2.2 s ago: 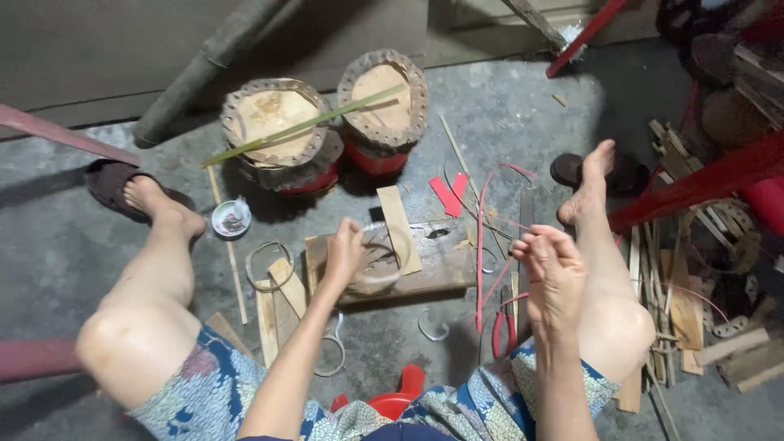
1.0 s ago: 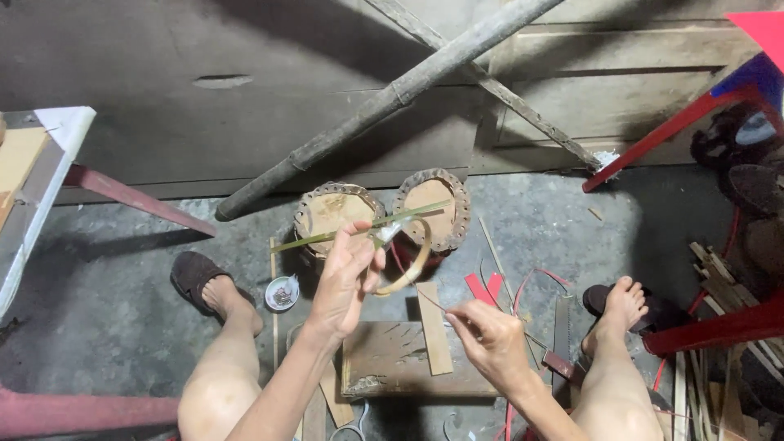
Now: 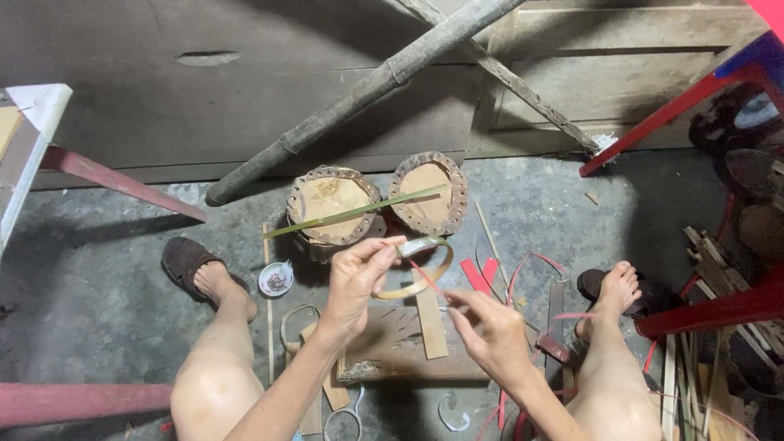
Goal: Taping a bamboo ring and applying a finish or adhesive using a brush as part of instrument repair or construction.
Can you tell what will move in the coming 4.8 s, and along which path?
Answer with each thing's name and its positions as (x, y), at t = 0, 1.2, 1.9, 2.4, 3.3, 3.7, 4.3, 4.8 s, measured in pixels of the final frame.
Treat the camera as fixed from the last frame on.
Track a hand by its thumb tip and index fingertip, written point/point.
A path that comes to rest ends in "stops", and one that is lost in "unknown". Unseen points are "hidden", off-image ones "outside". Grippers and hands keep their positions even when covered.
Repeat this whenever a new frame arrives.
bamboo ring with taped joints: (412, 267) (448, 292) (436, 266) (437, 264) (430, 273) (436, 275) (437, 264) (433, 263)
thin red binding strip: (431, 283) (509, 323) (443, 294) (445, 294) (544, 277) (456, 309) (417, 273) (427, 279)
left hand: (394, 254)/(401, 238) (431, 270)/(438, 308) (427, 278)/(427, 295) (432, 276)/(429, 293) (453, 313)/(443, 321) (456, 322)/(467, 316) (417, 276)/(419, 273) (410, 269)/(408, 255)
right hand: (454, 313)/(447, 292) (448, 294)/(443, 303) (451, 305)/(446, 315) (452, 309)/(449, 318) (448, 285)/(460, 290) (458, 308)/(462, 305) (430, 293)/(430, 272) (439, 289)/(443, 311)

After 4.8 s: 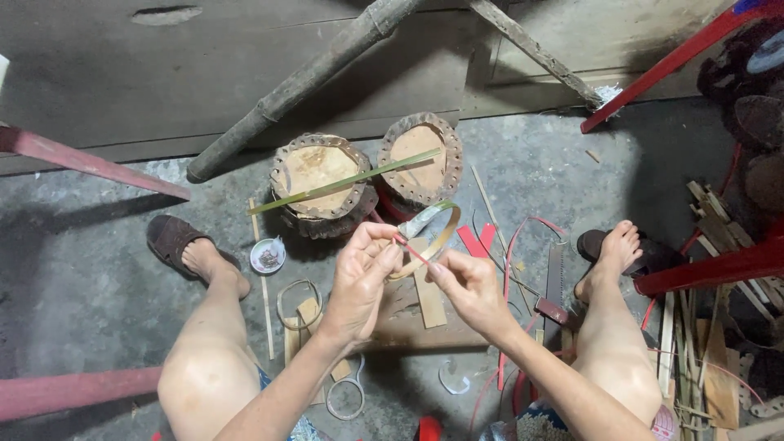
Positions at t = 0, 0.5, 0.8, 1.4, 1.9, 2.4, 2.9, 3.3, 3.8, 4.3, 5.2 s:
bamboo ring with taped joints: (423, 239) (411, 264) (447, 289) (452, 268) (438, 249) (409, 219) (433, 275) (465, 289) (411, 247) (437, 270) (433, 250)
thin red binding strip: (418, 255) (436, 265) (431, 256) (441, 276) (413, 259) (416, 260) (451, 273) (442, 274) (379, 230) (407, 274) (405, 246)
left hand: (398, 246)/(397, 231) (421, 264)/(418, 256) (447, 303)/(443, 289) (439, 286)/(440, 281) (405, 247)/(399, 242) (398, 239)/(393, 226) (433, 286)/(435, 278) (456, 312)/(459, 312) (370, 234)/(371, 226) (394, 241)/(395, 241) (390, 236)/(388, 229)
right hand: (430, 265)/(435, 287) (448, 269)/(460, 294) (452, 250)/(469, 264) (447, 226)/(449, 206) (412, 271)/(408, 268) (430, 278)/(436, 303) (456, 254)/(458, 277) (444, 249)/(443, 251) (551, 167)/(567, 145) (449, 226)/(443, 242) (413, 261)/(408, 251)

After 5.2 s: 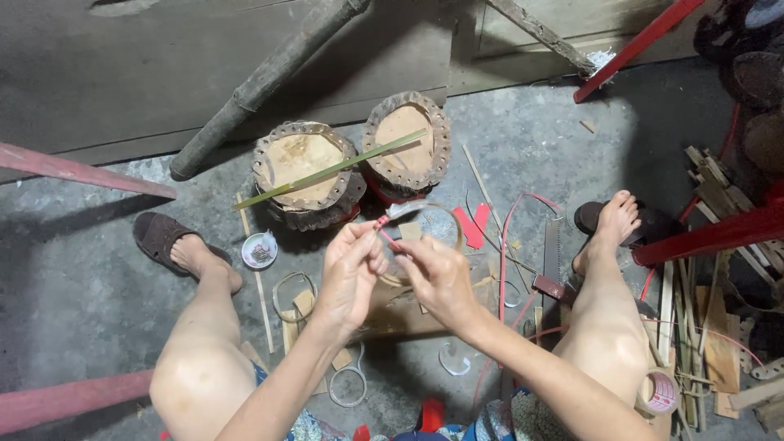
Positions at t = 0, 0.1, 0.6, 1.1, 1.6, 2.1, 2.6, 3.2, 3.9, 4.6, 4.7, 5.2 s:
bamboo ring with taped joints: (419, 244) (422, 248) (406, 233) (448, 285) (412, 243) (414, 244) (419, 266) (421, 260) (431, 263) (406, 216) (399, 216) (376, 222)
thin red binding strip: (391, 241) (387, 239) (401, 250) (440, 286) (403, 228) (397, 245) (424, 265) (386, 235) (412, 241) (399, 250) (400, 250) (390, 253)
left hand: (374, 232)/(372, 225) (380, 236)/(381, 220) (396, 243)/(396, 231) (436, 302)/(447, 275) (394, 240)/(393, 234) (379, 238)/(381, 221) (414, 277)/(411, 263) (401, 255)/(406, 248) (396, 244)/(404, 222) (394, 239)/(392, 234) (393, 239)/(390, 235) (376, 237)/(374, 235)
right hand: (399, 256)/(393, 246) (404, 253)/(391, 249) (410, 264)/(407, 273) (432, 248)/(439, 251) (425, 255)/(419, 256) (405, 258)/(405, 278) (430, 253)/(435, 274) (472, 232)/(466, 254) (406, 255)/(404, 270) (414, 262)/(424, 276) (414, 262)/(422, 272) (393, 275)/(397, 270)

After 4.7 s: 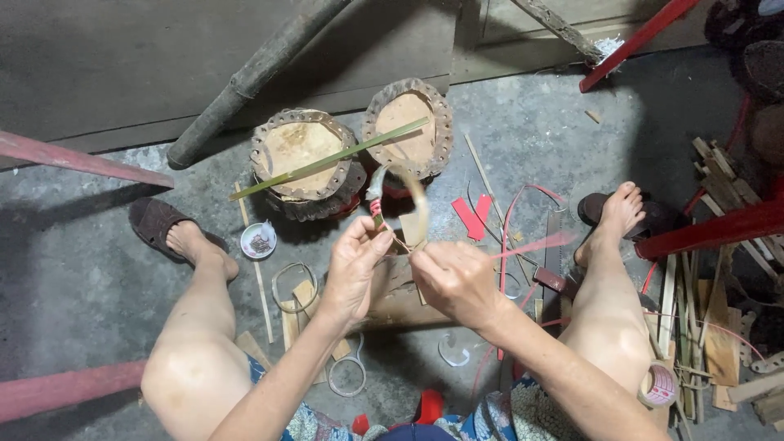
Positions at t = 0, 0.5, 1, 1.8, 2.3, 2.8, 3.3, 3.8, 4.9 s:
bamboo ring with taped joints: (399, 208) (375, 215) (398, 202) (442, 251) (396, 219) (408, 227) (383, 234) (390, 243) (398, 259)
thin red binding strip: (399, 243) (390, 246) (377, 235) (416, 240) (391, 254) (389, 246) (400, 254) (395, 263) (446, 227)
left hand: (393, 232)/(390, 227) (376, 229)/(373, 228) (364, 226)/(369, 224) (402, 254)/(411, 262) (371, 225)/(374, 233) (375, 230)/(352, 213) (394, 262)/(404, 269) (389, 250)/(388, 259) (415, 279)/(400, 278)
right hand: (414, 256)/(422, 266) (393, 268)/(397, 263) (394, 259)/(403, 263) (411, 257)/(413, 269) (405, 263)/(412, 270) (417, 248)/(426, 265) (409, 262)/(404, 268) (404, 269)/(411, 277) (421, 247)/(427, 262)

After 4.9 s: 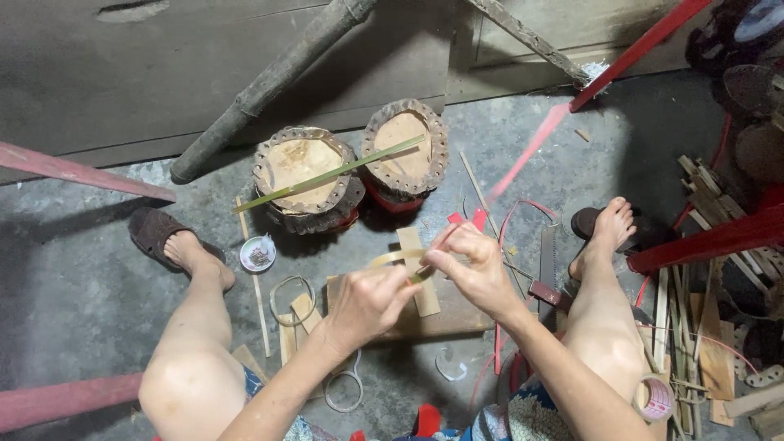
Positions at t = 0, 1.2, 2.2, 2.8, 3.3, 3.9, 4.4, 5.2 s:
bamboo ring with taped joints: (402, 266) (415, 291) (411, 273) (411, 284) (408, 276) (417, 251) (416, 254) (422, 263)
thin red binding strip: (448, 235) (405, 285) (456, 261) (434, 317) (433, 280) (400, 266) (439, 308) (380, 260)
left hand: (419, 285)/(403, 285) (414, 291)/(405, 297) (401, 265)/(404, 270) (413, 292)/(401, 285) (429, 300)/(417, 291) (384, 261)/(394, 243) (405, 286)/(396, 286) (431, 305)/(432, 304)
right hand: (424, 254)/(430, 269) (423, 265)/(455, 310) (431, 294)/(429, 296) (444, 270)/(418, 244) (439, 262)/(422, 246) (440, 295)/(428, 257) (481, 264)/(455, 237) (429, 287)/(434, 281)

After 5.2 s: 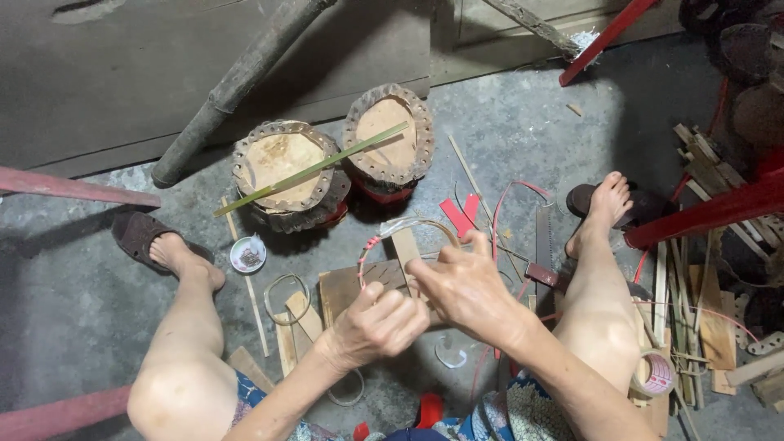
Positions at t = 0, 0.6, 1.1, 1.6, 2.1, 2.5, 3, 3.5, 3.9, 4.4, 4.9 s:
bamboo ring with taped joints: (408, 260) (384, 243) (394, 244) (435, 254) (375, 229) (368, 226) (456, 303) (357, 239) (362, 239) stops
thin red binding strip: (365, 260) (422, 252) (403, 263) (418, 292) (389, 277) (384, 274) (428, 272) (314, 223) stops
left hand: (419, 303)/(421, 302) (405, 277)/(398, 283) (393, 272)/(402, 275) (382, 263)/(391, 290) (362, 266)/(376, 269) (368, 271)/(371, 277) (426, 323)/(435, 331) (378, 288)/(391, 282) (380, 282)/(386, 266) (386, 286)/(387, 267) (390, 293)/(393, 270)
right hand: (418, 283)/(422, 278) (419, 265)/(431, 260) (428, 280)/(425, 287) (419, 301)/(415, 293) (419, 287)/(411, 261) (413, 299)/(408, 281) (430, 270)/(410, 260) (431, 316)/(432, 328) (437, 305)/(423, 304) (417, 303)/(416, 305) (414, 278)/(419, 278)

